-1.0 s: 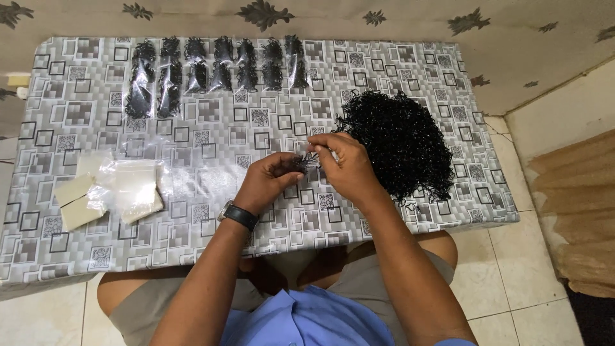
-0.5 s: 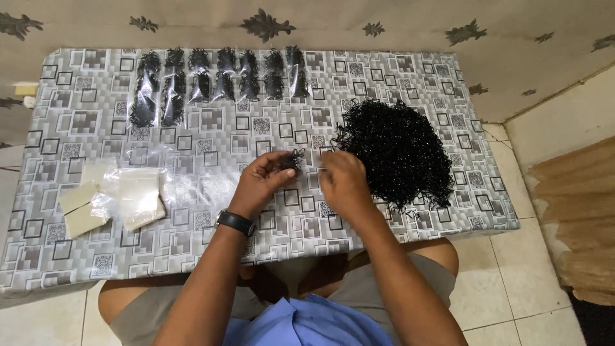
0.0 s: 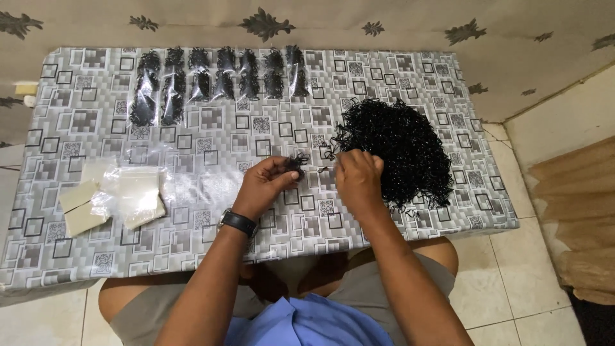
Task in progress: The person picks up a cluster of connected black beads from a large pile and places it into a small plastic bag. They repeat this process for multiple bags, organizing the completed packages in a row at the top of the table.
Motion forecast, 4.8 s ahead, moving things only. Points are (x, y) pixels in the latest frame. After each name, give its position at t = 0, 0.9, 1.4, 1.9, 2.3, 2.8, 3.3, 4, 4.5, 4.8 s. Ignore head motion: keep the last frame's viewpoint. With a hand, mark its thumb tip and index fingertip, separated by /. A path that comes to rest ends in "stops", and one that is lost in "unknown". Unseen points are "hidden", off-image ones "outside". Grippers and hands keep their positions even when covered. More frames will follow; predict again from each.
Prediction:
small clear bag of black beads: (293, 164) (296, 170) (298, 170) (300, 169) (300, 169) (296, 169) (284, 162) (205, 121) (194, 110) (196, 108)
left hand: (297, 174)/(294, 162) (301, 181)/(300, 165) (300, 182)/(302, 165) (300, 183)/(301, 165) (300, 182)/(301, 164) (299, 182)/(299, 164) (283, 163)/(285, 159) (209, 128)/(189, 108) (205, 120)/(186, 100) (234, 141)/(218, 121)
right hand: (338, 168)/(337, 162) (334, 154)/(331, 150) (311, 158)/(304, 154) (319, 163)/(301, 154) (319, 164)/(305, 155) (312, 165)/(300, 154) (297, 164)/(298, 144) (290, 190)/(296, 174) stops

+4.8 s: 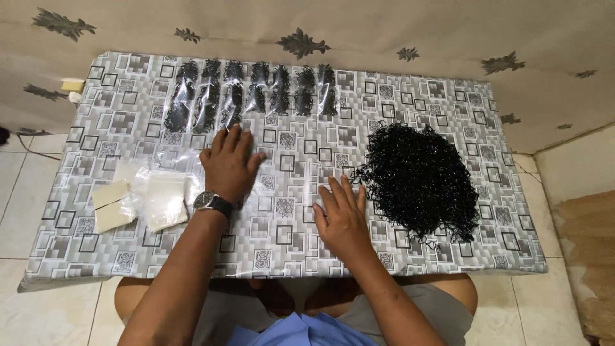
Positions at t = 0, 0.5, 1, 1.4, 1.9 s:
left hand: (263, 154)/(248, 133) (264, 154)/(251, 131) (258, 153)/(240, 128) (259, 152)/(237, 130) (305, 229)/(295, 197)
right hand: (314, 207)/(320, 190) (315, 207)/(320, 190) (319, 200)/(337, 181) (317, 197)/(339, 175) (334, 211)/(344, 191)

